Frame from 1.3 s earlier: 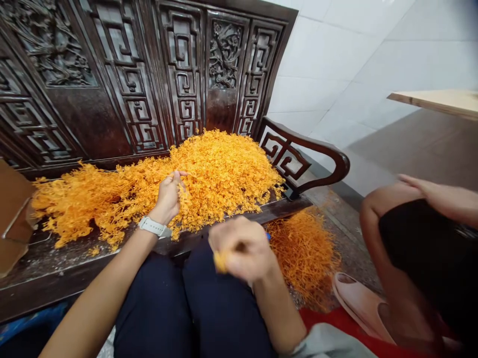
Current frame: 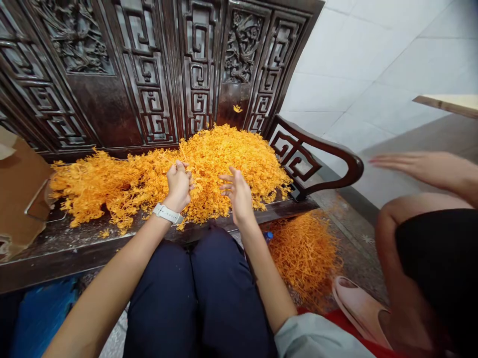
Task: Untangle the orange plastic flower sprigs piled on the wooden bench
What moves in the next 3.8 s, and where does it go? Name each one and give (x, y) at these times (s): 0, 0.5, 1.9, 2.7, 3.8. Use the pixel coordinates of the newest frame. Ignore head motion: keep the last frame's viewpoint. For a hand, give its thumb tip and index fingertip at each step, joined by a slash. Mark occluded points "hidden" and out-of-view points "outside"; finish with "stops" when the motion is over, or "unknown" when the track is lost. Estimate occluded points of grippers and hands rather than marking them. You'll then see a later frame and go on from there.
orange plastic flower sprig: (187, 184) hidden (195, 176) (199, 171) hidden
right hand: (240, 170)/(223, 169) (266, 251)/(253, 269) (225, 182)/(240, 166) (237, 181)/(233, 175) (309, 235)/(297, 231)

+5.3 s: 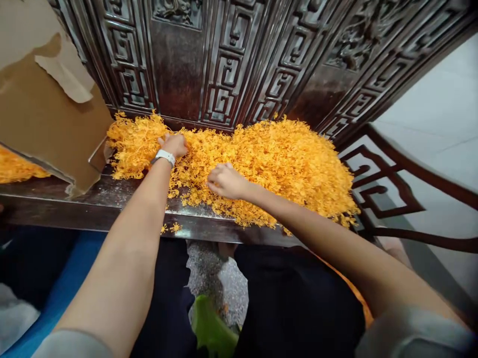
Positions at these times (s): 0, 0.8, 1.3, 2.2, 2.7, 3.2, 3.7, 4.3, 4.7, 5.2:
tangled bunch of orange plastic flower sprigs: (142, 144) (165, 128) (180, 151) (182, 162) (173, 163) (172, 164) (189, 154) (228, 120) (236, 126) (209, 129)
left hand: (186, 152)/(186, 148) (193, 92)/(194, 98) unknown
right hand: (207, 183)/(213, 187) (233, 134)/(236, 122) (235, 121)/(235, 130) (292, 119)/(293, 118) (254, 119)/(254, 117) (230, 145)/(228, 145) (250, 105)/(257, 106) (360, 55)/(376, 41) (392, 82)/(404, 70) (267, 36)/(280, 31)

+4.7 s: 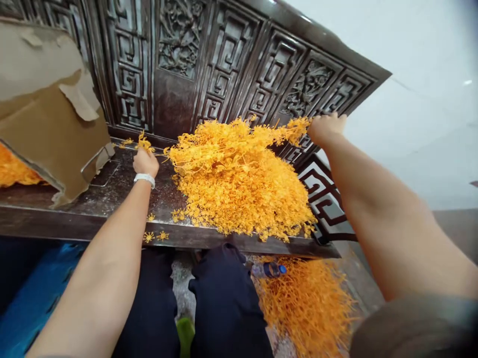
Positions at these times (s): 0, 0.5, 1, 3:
tangled bunch of orange plastic flower sprigs: (220, 147) (198, 147) (191, 160) (176, 163)
left hand: (153, 152)/(148, 150) (179, 118)/(162, 107) (206, 168)/(193, 140) (258, 111)/(248, 99)
right hand: (319, 128)/(321, 122) (240, 94)/(247, 94) (243, 126)/(254, 132) outside

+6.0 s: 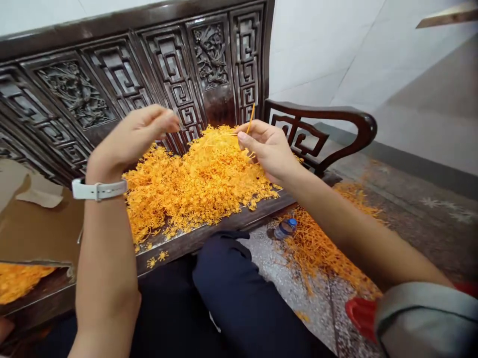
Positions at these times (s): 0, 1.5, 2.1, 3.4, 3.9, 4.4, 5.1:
orange plastic flower sprig: (243, 129) (192, 199) (168, 197) (165, 192) (182, 189) (182, 181) (197, 192)
left hand: (184, 126)/(187, 127) (186, 188)/(188, 202) (168, 182)/(172, 194) (167, 182)/(167, 190) (179, 179)/(189, 186) (181, 183)/(187, 182) (186, 189)/(185, 188)
right hand: (234, 132)/(238, 136) (204, 199)/(203, 204) (191, 251)/(189, 256) (196, 225)/(200, 229) (200, 223)/(204, 227) unknown

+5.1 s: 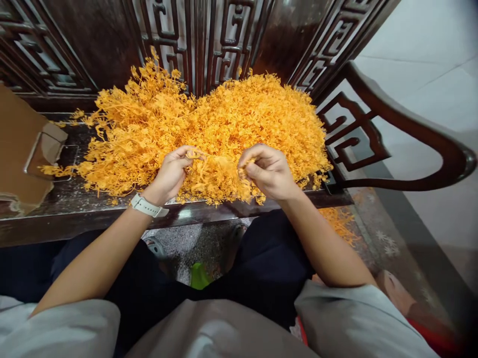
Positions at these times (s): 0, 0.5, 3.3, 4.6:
tangled bunch of orange plastic flower sprigs: (138, 129) (138, 127) (124, 128) (132, 135)
left hand: (197, 156)/(198, 156) (147, 132)/(138, 135) (174, 138)/(166, 151) (200, 139)/(199, 147)
right hand: (242, 165)/(242, 164) (365, 180)/(359, 177) (281, 98)/(299, 77) (212, 146)/(217, 139)

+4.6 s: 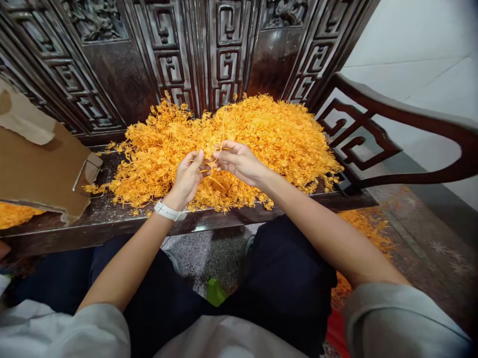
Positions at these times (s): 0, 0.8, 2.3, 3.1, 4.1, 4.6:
orange plastic flower sprig: (211, 171) (160, 164) (236, 206) (218, 219) (220, 223) (223, 219)
left hand: (203, 151)/(203, 158) (145, 128)/(147, 145) (223, 172)/(221, 189) (213, 168)/(210, 187) (222, 180)/(208, 198) (228, 182)/(212, 197)
right hand: (213, 155)/(217, 150) (254, 203)/(248, 210) (216, 150)/(220, 163) (255, 133)/(253, 128) (260, 128)/(259, 128) (274, 118)/(260, 140)

